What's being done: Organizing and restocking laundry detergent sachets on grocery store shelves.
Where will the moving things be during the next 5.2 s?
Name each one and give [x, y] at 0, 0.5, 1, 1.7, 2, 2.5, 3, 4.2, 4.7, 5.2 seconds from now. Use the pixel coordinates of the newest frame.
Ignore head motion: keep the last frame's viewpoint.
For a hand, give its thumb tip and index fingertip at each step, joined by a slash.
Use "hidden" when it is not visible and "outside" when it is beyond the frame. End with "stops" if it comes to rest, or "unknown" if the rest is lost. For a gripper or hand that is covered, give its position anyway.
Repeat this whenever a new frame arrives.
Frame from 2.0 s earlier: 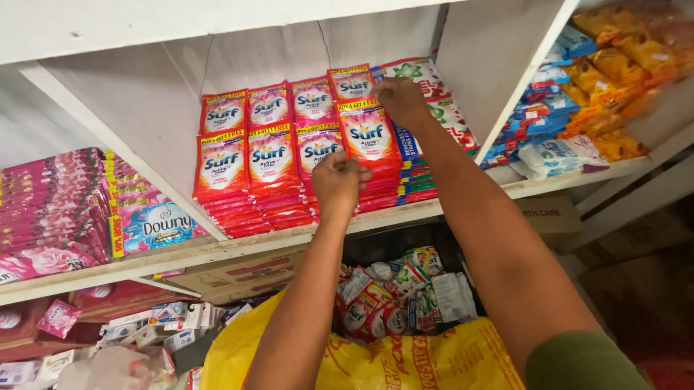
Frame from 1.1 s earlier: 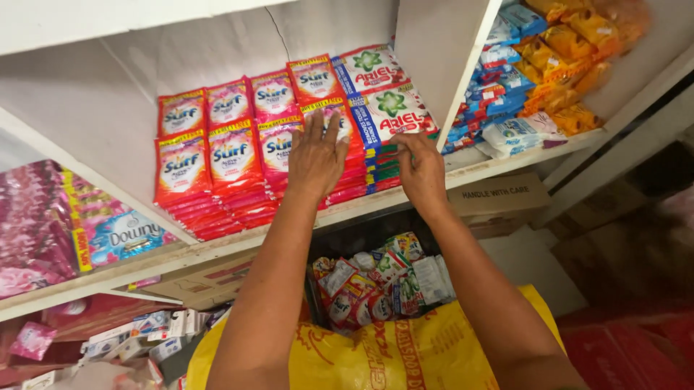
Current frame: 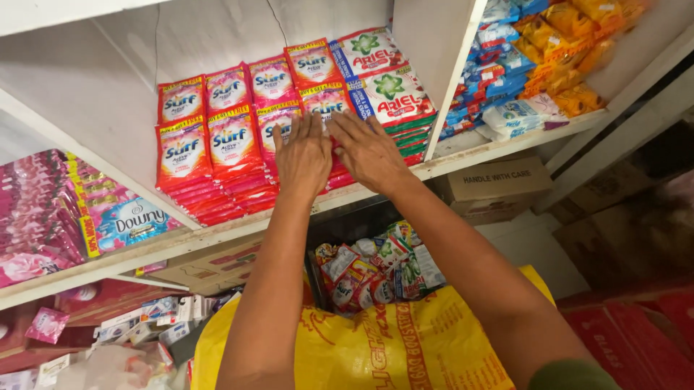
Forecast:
pink Surf Rose Fresh sachet pack: hidden hidden hidden [346, 295] [355, 272] [357, 267] [359, 278] [354, 241] [362, 272] [366, 279]
left hand: [325, 134]/[314, 114] [338, 166]/[328, 143] [327, 285]/[331, 287] [341, 281]/[343, 280] [336, 270]/[348, 273] [338, 264]/[339, 256] [327, 268]/[333, 265] [338, 252]/[342, 242] [345, 257]/[353, 256] [346, 270]/[350, 260]
right hand: [340, 152]/[331, 122] [348, 166]/[341, 146] [368, 289]/[369, 290] [349, 287]/[352, 282] [365, 267]/[362, 263] [377, 251]/[377, 257] [396, 260]/[393, 256] [379, 248]/[369, 246] [376, 258]/[371, 259] [381, 277]/[376, 281]

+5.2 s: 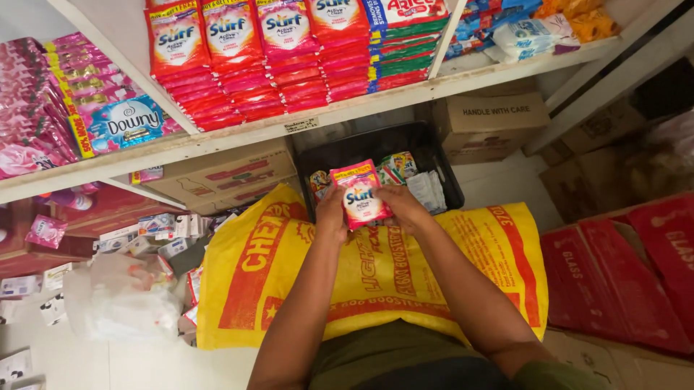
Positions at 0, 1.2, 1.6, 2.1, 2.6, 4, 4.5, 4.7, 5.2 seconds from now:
pink Surf Rose Fresh sachet pack: [360, 195] [367, 173] [313, 22] outside outside hidden hidden hidden hidden
red Surf Cherry Blossom sachet pack: hidden hidden hidden hidden hidden [366, 193] [361, 216] [357, 219] [360, 222]
left hand: [342, 187]/[346, 179] [355, 195]/[340, 170] [290, 45]/[291, 14] outside outside [346, 168]/[351, 168] [352, 228]/[352, 228] stops
right hand: [374, 191]/[370, 195] [386, 159]/[379, 154] outside outside outside [372, 148]/[370, 149] [370, 220]/[370, 218] [366, 219]/[365, 214] [366, 218]/[366, 214]

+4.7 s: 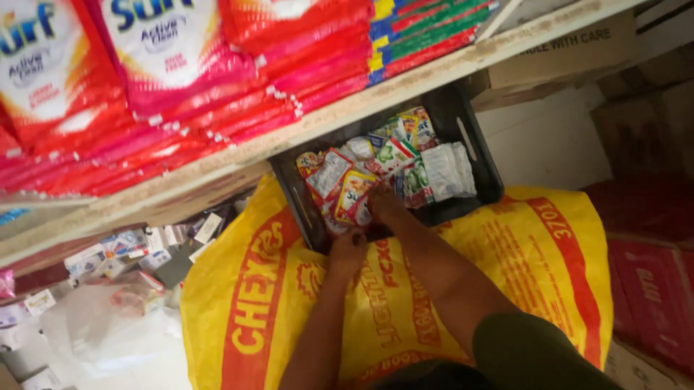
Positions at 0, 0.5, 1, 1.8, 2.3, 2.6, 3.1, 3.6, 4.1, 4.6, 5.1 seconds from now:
red Surf Cherry Blossom sachet pack: [368, 206] [371, 210] [397, 231] [402, 278] [387, 293] [381, 279] [400, 303] [420, 326] [426, 272] [430, 325] [432, 354]
left hand: [366, 239]/[366, 234] [362, 232]/[359, 230] [359, 227]/[376, 206] [354, 241]/[362, 239] [314, 250]/[328, 237] [319, 278]/[339, 245] [354, 247]/[375, 242] [410, 310]/[415, 276] [390, 284]/[391, 254] [400, 307]/[400, 282] [405, 334]/[420, 307]
right hand: [378, 206]/[376, 199] [378, 206]/[377, 199] [438, 198]/[440, 199] [431, 247]/[421, 239] [412, 259]/[405, 245] [429, 251]/[425, 240] [425, 246]/[419, 249] [452, 256]/[440, 250] [476, 226]/[469, 226] [478, 261]/[459, 253] [425, 275]/[411, 255]

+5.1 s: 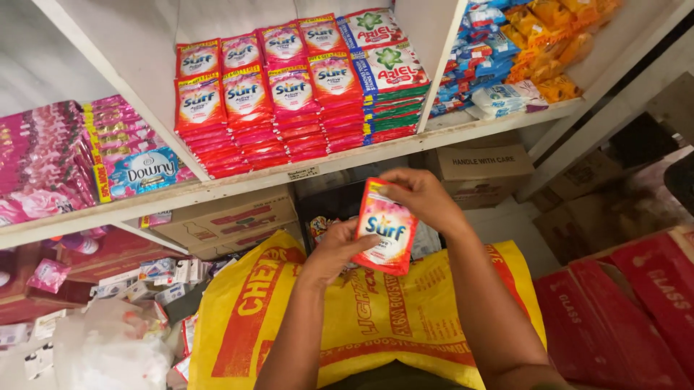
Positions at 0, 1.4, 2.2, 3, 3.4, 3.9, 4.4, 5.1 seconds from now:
red Surf Cherry Blossom sachet pack: [386, 227] [322, 131] [291, 83] [284, 87] [282, 86] [279, 86] [278, 80] [278, 80]
left hand: [374, 234]/[384, 225] [297, 131]/[286, 115] [272, 78]/[263, 68] [296, 78]/[286, 57] [306, 82]/[299, 64] [297, 77]/[288, 61] [279, 130]/[273, 99] [298, 110]/[294, 92]
right hand: [384, 191]/[379, 186] [343, 111]/[343, 115] [307, 61]/[309, 64] [308, 77]/[312, 56] [311, 84]/[311, 58] [309, 78]/[311, 59] [286, 105]/[279, 80] [326, 107]/[324, 100]

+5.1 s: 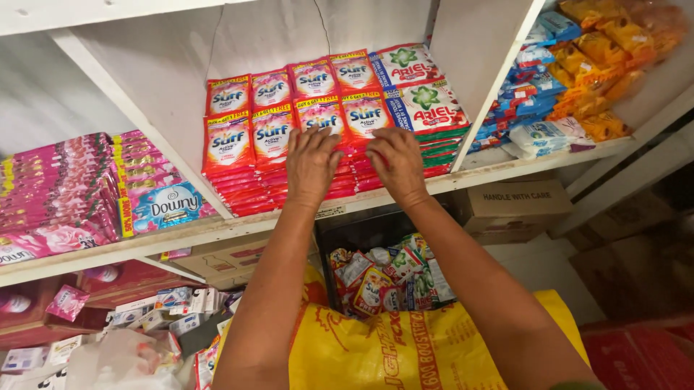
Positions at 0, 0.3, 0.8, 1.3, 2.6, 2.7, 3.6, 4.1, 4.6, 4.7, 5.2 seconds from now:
left hand: [340, 154]/[337, 136] [327, 151]/[317, 138] [348, 181]/[347, 150] [338, 173]/[339, 155] [297, 170]/[294, 160] [295, 164]/[290, 155] [333, 149]/[329, 126] [328, 149]/[329, 132] [352, 151]/[354, 122] [353, 151]/[355, 122] [375, 258]/[373, 246]
right hand: [371, 153]/[371, 147] [356, 152]/[356, 139] [351, 145]/[349, 138] [349, 146]/[349, 140] [325, 156]/[326, 148] [346, 141]/[337, 132] [351, 156]/[348, 147] [353, 147]/[350, 141] [397, 166]/[391, 156] [406, 178]/[402, 166] [419, 264]/[417, 256]

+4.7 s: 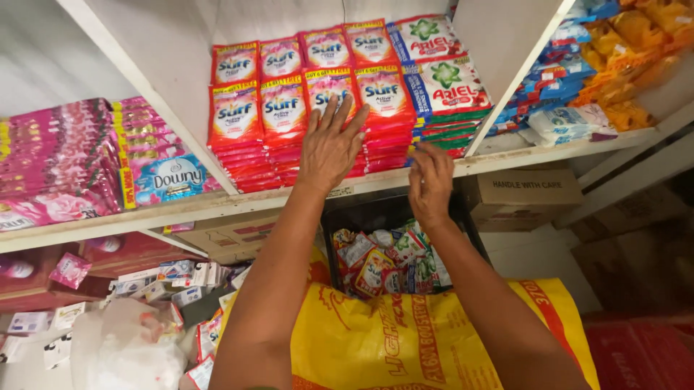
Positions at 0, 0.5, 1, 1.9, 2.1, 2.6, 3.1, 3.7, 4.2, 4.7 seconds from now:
left hand: [363, 135]/[366, 105] [380, 246]/[379, 234] [333, 273]/[340, 271] [319, 285]/[321, 277] [329, 276]/[340, 269] [329, 274]/[342, 268] [326, 266]/[339, 261] [271, 194]/[237, 197] [254, 181]/[222, 193] [256, 175]/[222, 188]
right hand: [417, 166]/[413, 154] [423, 254]/[421, 245] [431, 284]/[429, 280] [428, 278]/[423, 275] [420, 246]/[417, 245] [377, 158]/[371, 161] [395, 198]/[389, 201] [400, 281]/[395, 279] [399, 288]/[395, 285] [396, 293]/[391, 287]

